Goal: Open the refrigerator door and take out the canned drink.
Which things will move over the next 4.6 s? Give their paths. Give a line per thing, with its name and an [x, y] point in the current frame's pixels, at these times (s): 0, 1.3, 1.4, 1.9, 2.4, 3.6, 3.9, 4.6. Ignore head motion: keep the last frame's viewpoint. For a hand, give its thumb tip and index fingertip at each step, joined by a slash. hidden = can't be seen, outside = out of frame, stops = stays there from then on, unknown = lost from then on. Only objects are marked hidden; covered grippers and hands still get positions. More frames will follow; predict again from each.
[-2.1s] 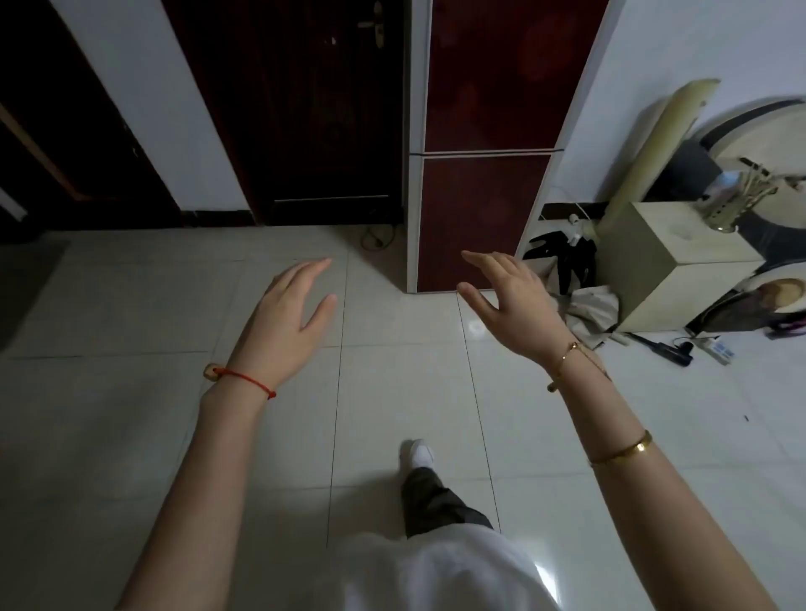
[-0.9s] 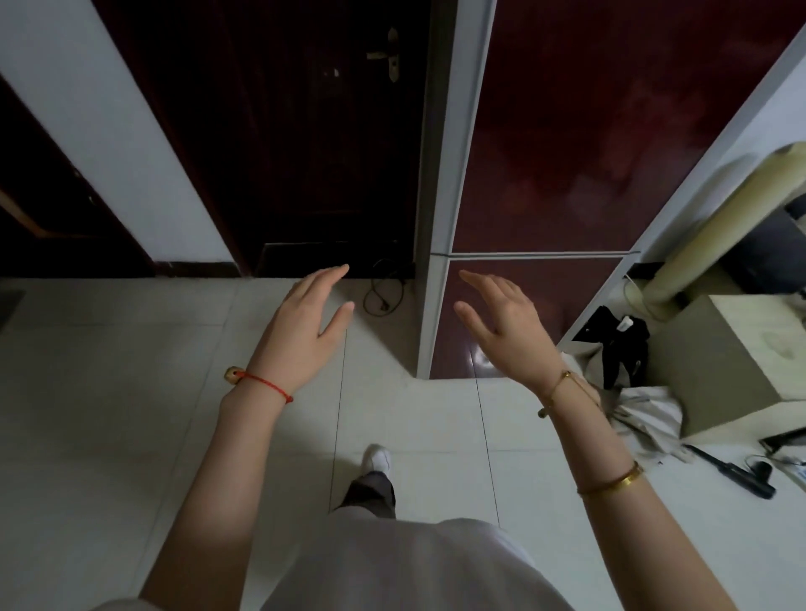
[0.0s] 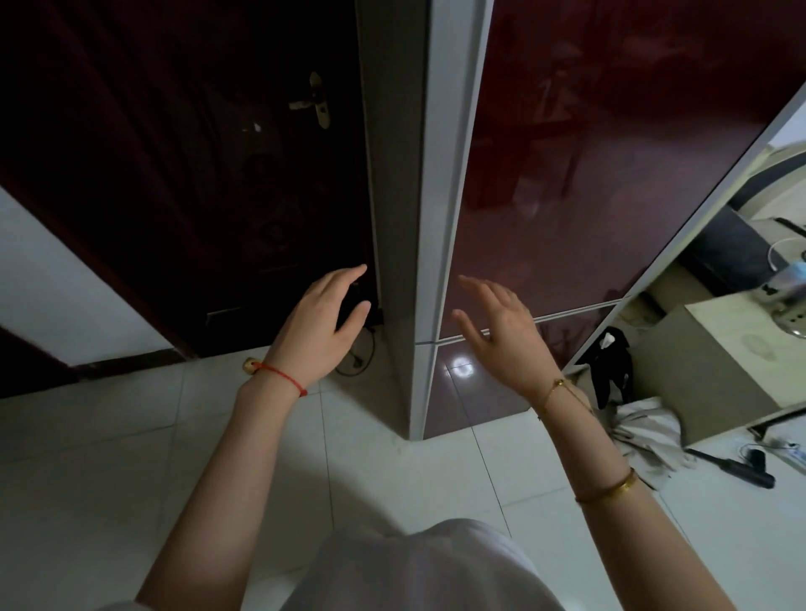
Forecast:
dark red upper refrigerator door: [592, 157] [620, 186] [612, 200] [651, 241] [748, 299] outside outside outside
left hand: [368, 300]/[365, 261] [454, 236]/[453, 234] [470, 255]/[470, 251] [564, 325]/[581, 320] [624, 330]/[645, 266] outside outside outside
right hand: [455, 311]/[460, 278] [461, 306]/[485, 277] [474, 318]/[503, 295] [563, 371]/[633, 349] [689, 439]/[771, 424] outside outside outside

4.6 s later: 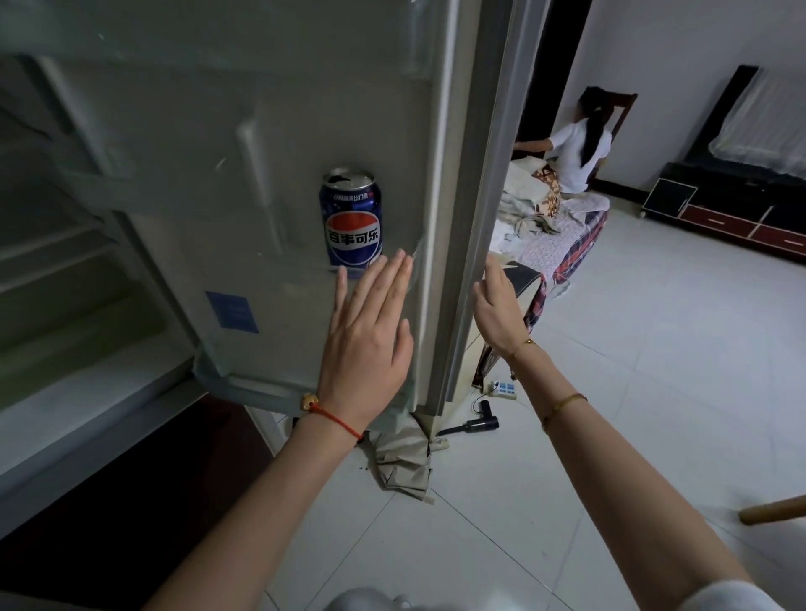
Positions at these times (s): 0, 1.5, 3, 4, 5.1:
dark red upper refrigerator door: [315, 202] [310, 181] [341, 268] outside outside
blue Pepsi can: [351, 223] [379, 188] [343, 467] outside outside
left hand: [403, 316]/[402, 256] [410, 191]/[366, 188] [400, 464]/[319, 427] outside outside
right hand: [477, 281]/[475, 257] [471, 236]/[464, 219] [454, 361]/[450, 345] outside/[8, 551] outside

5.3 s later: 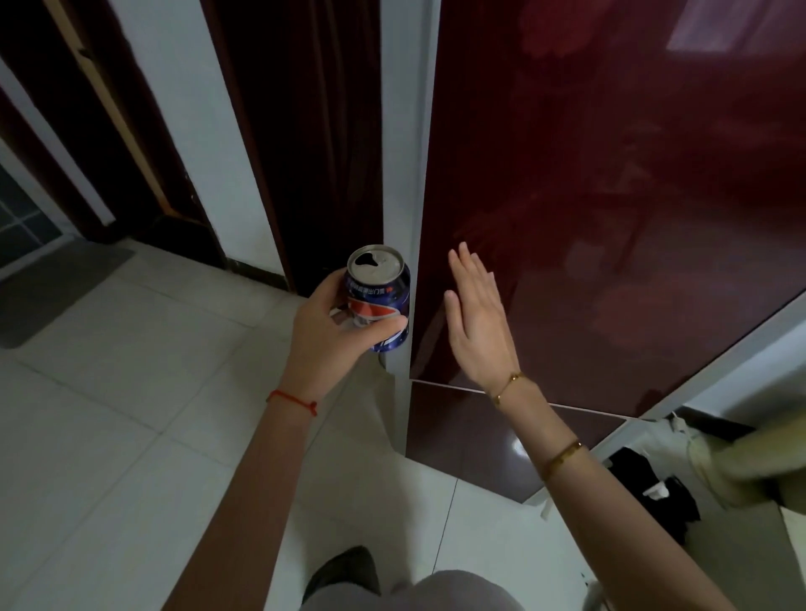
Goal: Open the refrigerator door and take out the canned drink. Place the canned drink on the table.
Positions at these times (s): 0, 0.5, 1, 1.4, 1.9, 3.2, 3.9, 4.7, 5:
dark red upper refrigerator door: [592, 202] [581, 186] [581, 186] [581, 186] [581, 186] [581, 186] hidden hidden hidden
blue Pepsi can: [378, 299] [396, 254] [398, 241] [417, 260] [451, 323] outside hidden hidden hidden
left hand: [400, 324]/[372, 272] [415, 277]/[398, 234] [410, 265]/[402, 225] [423, 284]/[424, 246] [442, 351]/[461, 312] outside unknown
right hand: [452, 288]/[456, 251] [453, 250]/[460, 222] [455, 249]/[461, 234] [456, 299]/[432, 297] [474, 373]/[454, 365] outside unknown

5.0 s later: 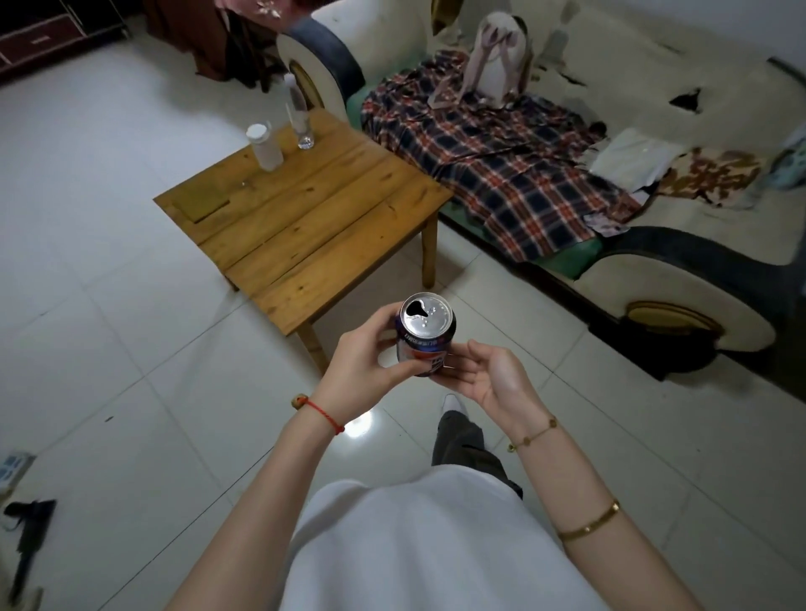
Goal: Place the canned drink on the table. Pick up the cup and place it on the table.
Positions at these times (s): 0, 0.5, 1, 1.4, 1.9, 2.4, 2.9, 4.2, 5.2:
blue Pepsi can: [424, 333] [462, 186] [412, 142] [366, 122] [341, 121] [341, 160] [345, 178] stops
left hand: [432, 366]/[418, 306] [467, 212]/[451, 165] [419, 161]/[402, 126] [375, 120]/[353, 99] [349, 116]/[326, 100] [350, 160]/[330, 152] [353, 179]/[334, 170] [352, 163]/[330, 159] [299, 308]/[268, 322]
right hand: [465, 347]/[438, 354] [488, 205]/[468, 216] [431, 164]/[420, 170] [382, 132]/[373, 139] [358, 128]/[350, 131] [351, 169]/[347, 160] [355, 186]/[349, 177] [378, 141]/[367, 136] [286, 238]/[258, 243]

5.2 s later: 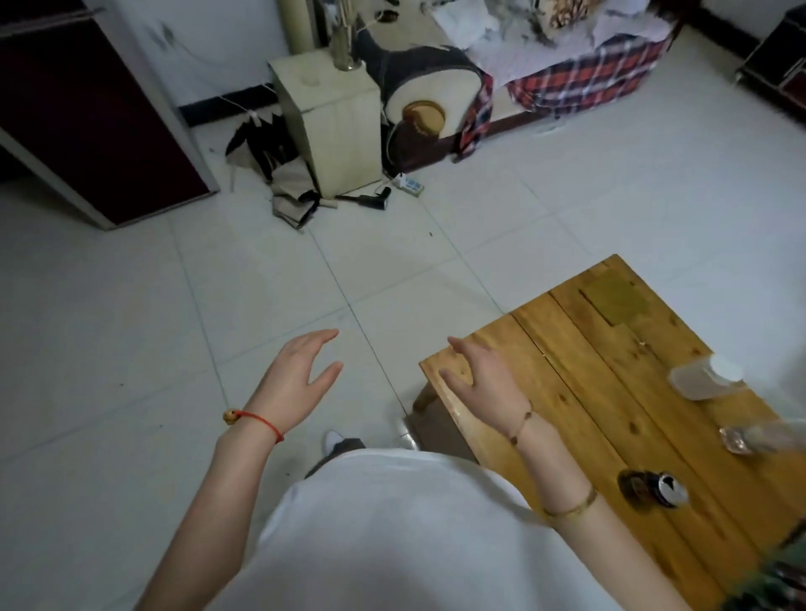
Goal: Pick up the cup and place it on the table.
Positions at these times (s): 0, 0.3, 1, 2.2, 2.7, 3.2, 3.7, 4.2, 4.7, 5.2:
clear plastic cup: [320, 76] [320, 76] [320, 76] [320, 76] [320, 76] [320, 76] [320, 76] [320, 76] [310, 65] [286, 24]
left hand: [337, 365]/[334, 333] [221, 315]/[221, 288] [148, 195]/[147, 178] outside outside outside [278, 29]/[284, 18] [305, 81]/[310, 66] [306, 60]/[309, 56] [275, 18]/[283, 12]
right hand: [443, 367]/[452, 337] [329, 305]/[341, 278] [241, 184]/[250, 170] outside outside outside [307, 36]/[314, 41] [323, 81]/[326, 82] [317, 67]/[317, 69] [291, 27]/[290, 30]

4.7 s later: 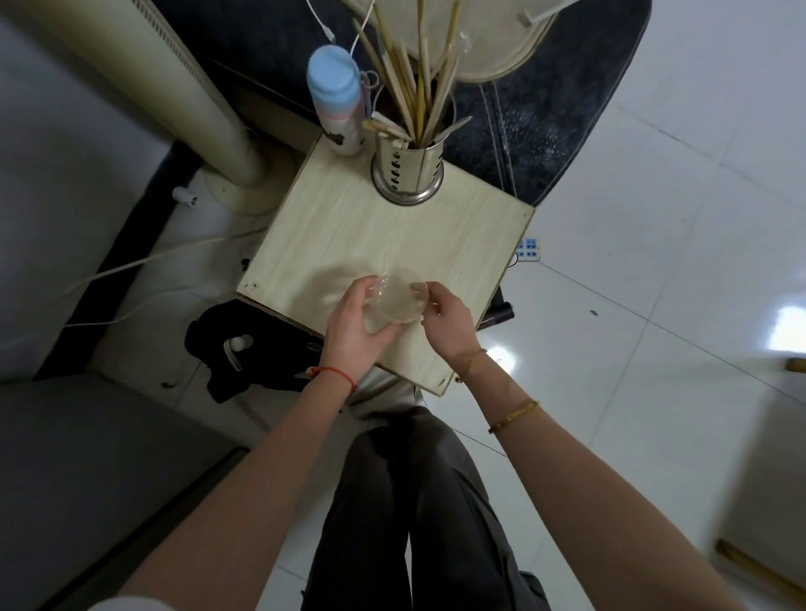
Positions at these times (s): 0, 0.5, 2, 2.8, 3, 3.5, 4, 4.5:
clear plastic cup: [397, 299] [433, 398] outside outside outside outside outside outside
left hand: [410, 320]/[382, 281] [436, 453]/[409, 380] outside outside outside outside outside outside
right hand: [428, 303]/[413, 290] [479, 415]/[451, 395] outside outside outside outside outside outside

